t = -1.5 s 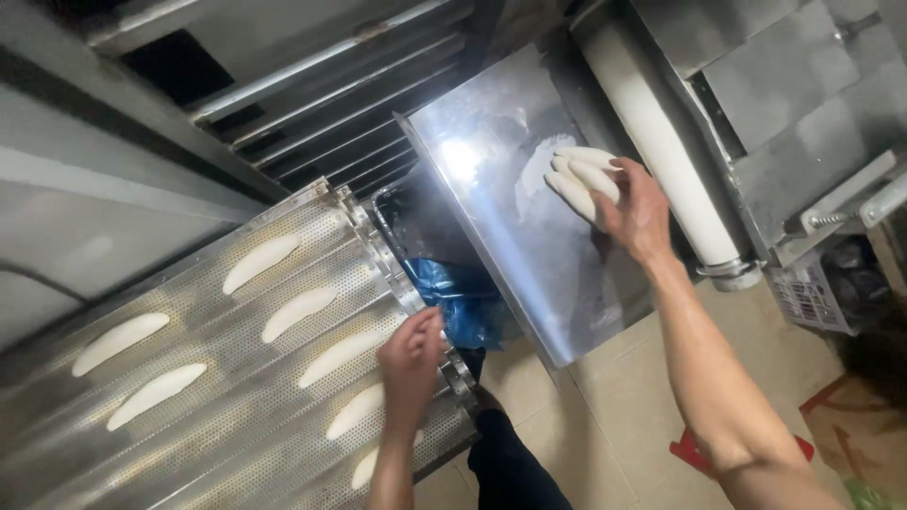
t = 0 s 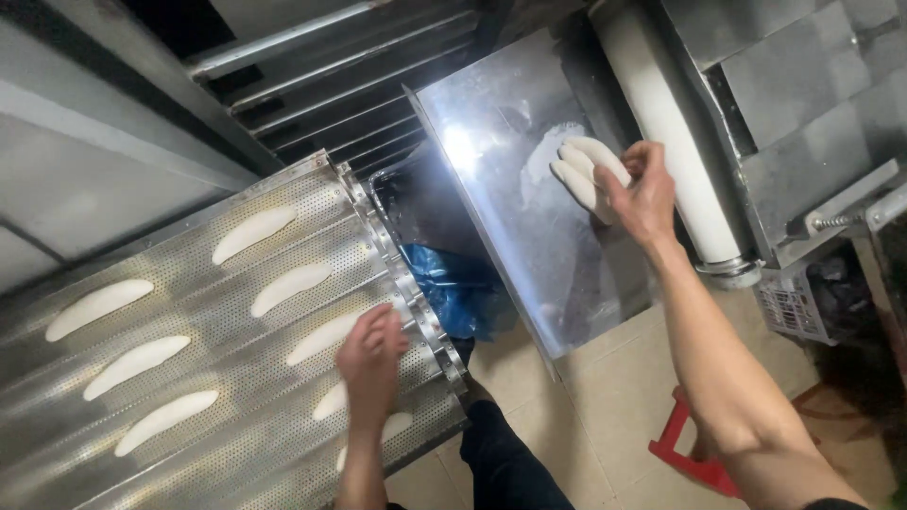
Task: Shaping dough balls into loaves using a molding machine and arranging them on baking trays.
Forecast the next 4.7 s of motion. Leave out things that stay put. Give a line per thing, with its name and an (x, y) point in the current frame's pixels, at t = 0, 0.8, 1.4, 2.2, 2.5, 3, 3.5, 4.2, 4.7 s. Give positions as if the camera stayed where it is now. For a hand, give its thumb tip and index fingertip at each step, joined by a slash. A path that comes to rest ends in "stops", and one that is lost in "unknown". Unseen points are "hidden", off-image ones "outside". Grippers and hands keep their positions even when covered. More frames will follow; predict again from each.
shaped dough loaf: (601, 157) (206, 460) (206, 458) (206, 458) (206, 458) (206, 458) (206, 458) (206, 458) hidden
shaped dough loaf: (582, 167) (582, 167) (594, 169) outside outside outside outside outside hidden
shaped dough loaf: (574, 186) (574, 186) (574, 186) (574, 186) (574, 186) (510, 235) outside outside hidden
left hand: (396, 320)/(395, 308) (175, 471)/(158, 479) (444, 330)/(437, 317) outside outside (426, 324)/(406, 287) outside outside outside
right hand: (601, 170)/(627, 159) (236, 443)/(239, 420) (591, 183)/(618, 171) (290, 494)/(273, 486) (465, 309)/(459, 293) (521, 248)/(523, 235) (45, 447)/(38, 424) (242, 373)/(230, 353) outside

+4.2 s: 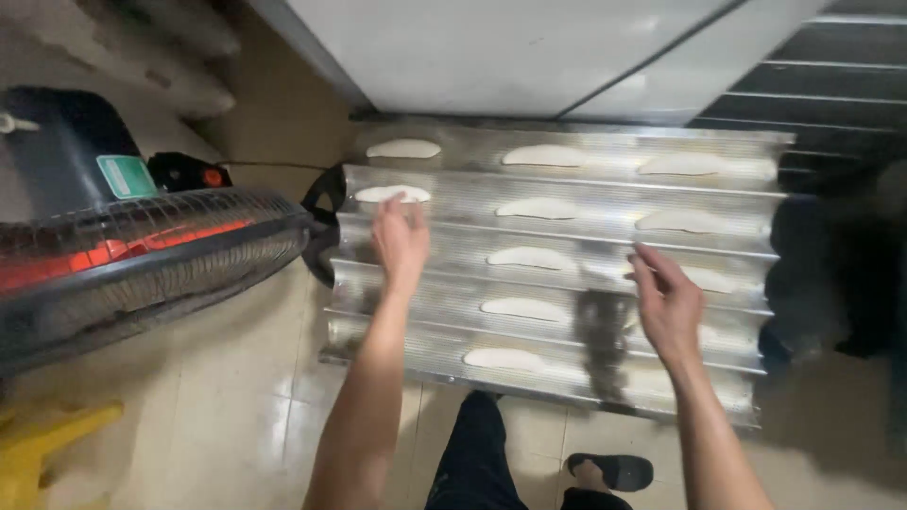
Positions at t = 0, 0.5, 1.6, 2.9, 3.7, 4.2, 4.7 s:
left hand: (412, 205)/(405, 196) outside outside unknown
right hand: (636, 263)/(635, 243) outside outside unknown

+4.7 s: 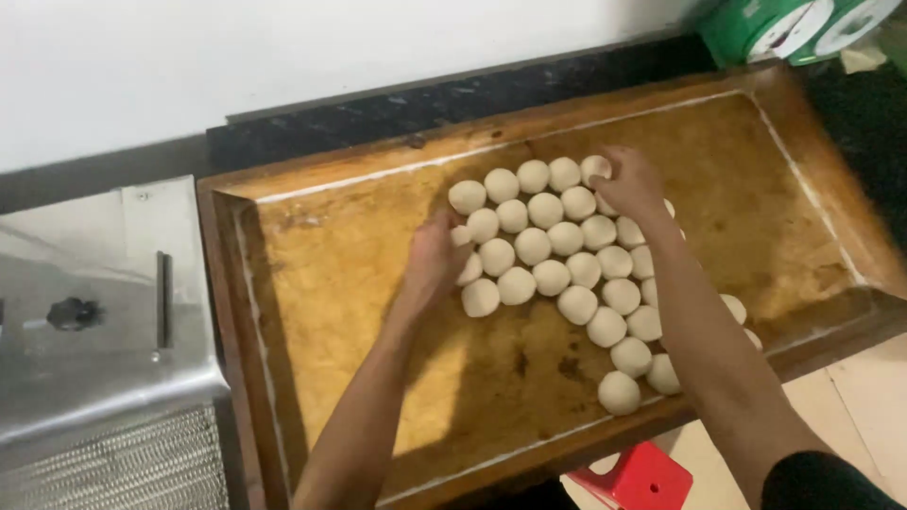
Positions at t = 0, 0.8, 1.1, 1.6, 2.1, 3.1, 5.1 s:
round dough ball: (597, 170) (273, 248) outside hidden hidden hidden hidden
round dough ball: (459, 237) (254, 414) (43, 509) (35, 429) outside hidden hidden
round dough ball: (469, 266) (244, 363) outside outside hidden hidden hidden
left hand: (468, 247)/(456, 230) (268, 361)/(246, 340) outside/(43, 427) outside/(29, 379) outside outside outside
right hand: (586, 178)/(599, 148) (286, 229)/(276, 212) outside outside outside outside outside

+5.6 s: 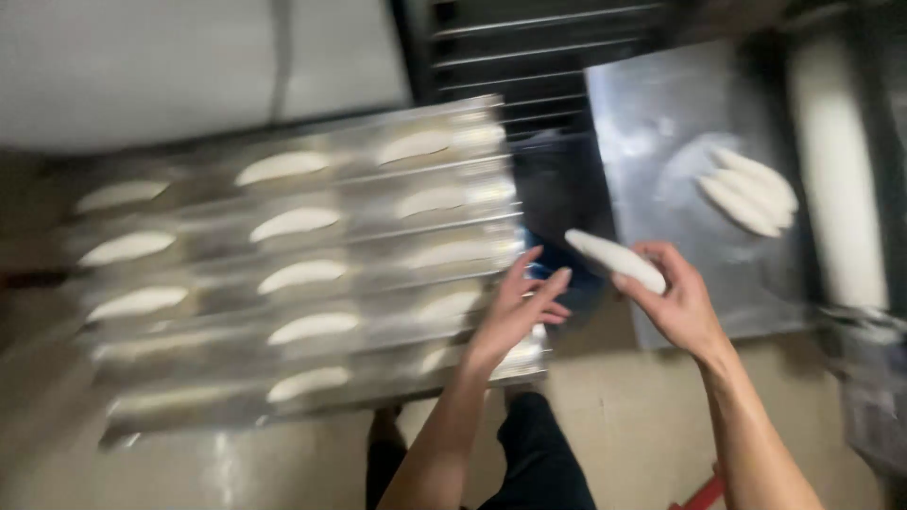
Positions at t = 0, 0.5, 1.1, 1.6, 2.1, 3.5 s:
shaped dough loaf: (616, 261) (168, 353) (185, 340) (185, 340) (185, 340) hidden
shaped dough loaf: (758, 177) (773, 177) (789, 177) (543, 298) (168, 397) hidden
left hand: (554, 276)/(538, 256) (172, 343)/(167, 336) (335, 333)/(327, 322) (515, 302)/(502, 279) (169, 383)/(166, 374) outside
right hand: (617, 287)/(629, 253) (198, 361)/(196, 348) (761, 200)/(795, 187) (566, 322)/(565, 289) (219, 399)/(203, 380) outside

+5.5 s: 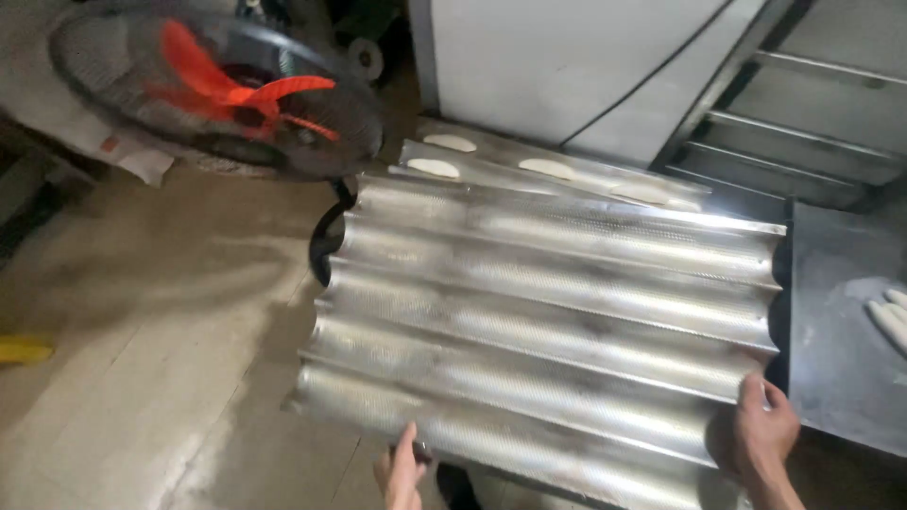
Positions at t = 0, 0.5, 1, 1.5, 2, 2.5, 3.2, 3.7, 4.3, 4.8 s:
shaped dough loaf: (897, 299) (897, 299) outside outside (800, 182) stops
shaped dough loaf: hidden outside outside outside outside outside (792, 206) (811, 223) (815, 206) (815, 206)
shaped dough loaf: (887, 324) (887, 324) (887, 324) (887, 324) (887, 324) (887, 324) (887, 324) outside (889, 320) (803, 257)
perforated metal baguette tray: (546, 340) (622, 230) (608, 219) stops
left hand: (410, 418)/(415, 434) (502, 271)/(493, 292) (624, 251)/(606, 229) outside (748, 183)/(735, 176) outside (767, 208)/(756, 204) (783, 219)/(776, 209) (892, 311)/(871, 309) (764, 248)/(748, 237)
right hand: (753, 379)/(754, 387) (832, 313)/(809, 325) outside outside (845, 196)/(848, 183) outside (823, 236)/(825, 225) outside outside (866, 300)/(865, 281)

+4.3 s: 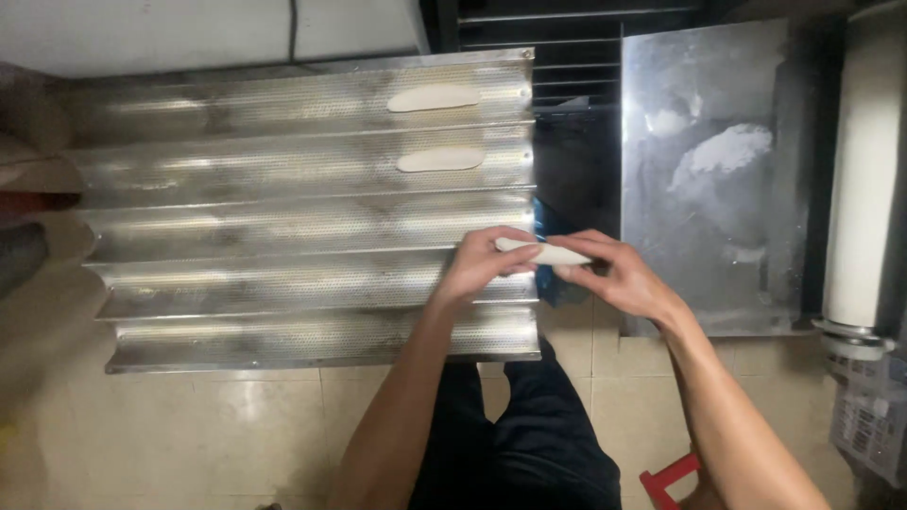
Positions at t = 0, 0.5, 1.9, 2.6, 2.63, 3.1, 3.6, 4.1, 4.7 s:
shaped dough loaf: (543, 252) (460, 215) hidden hidden hidden hidden hidden hidden hidden
left hand: (539, 246)/(535, 235) (427, 219)/(414, 207) outside outside outside outside outside outside outside
right hand: (562, 271)/(553, 241) (525, 232)/(519, 212) outside outside outside outside outside outside outside

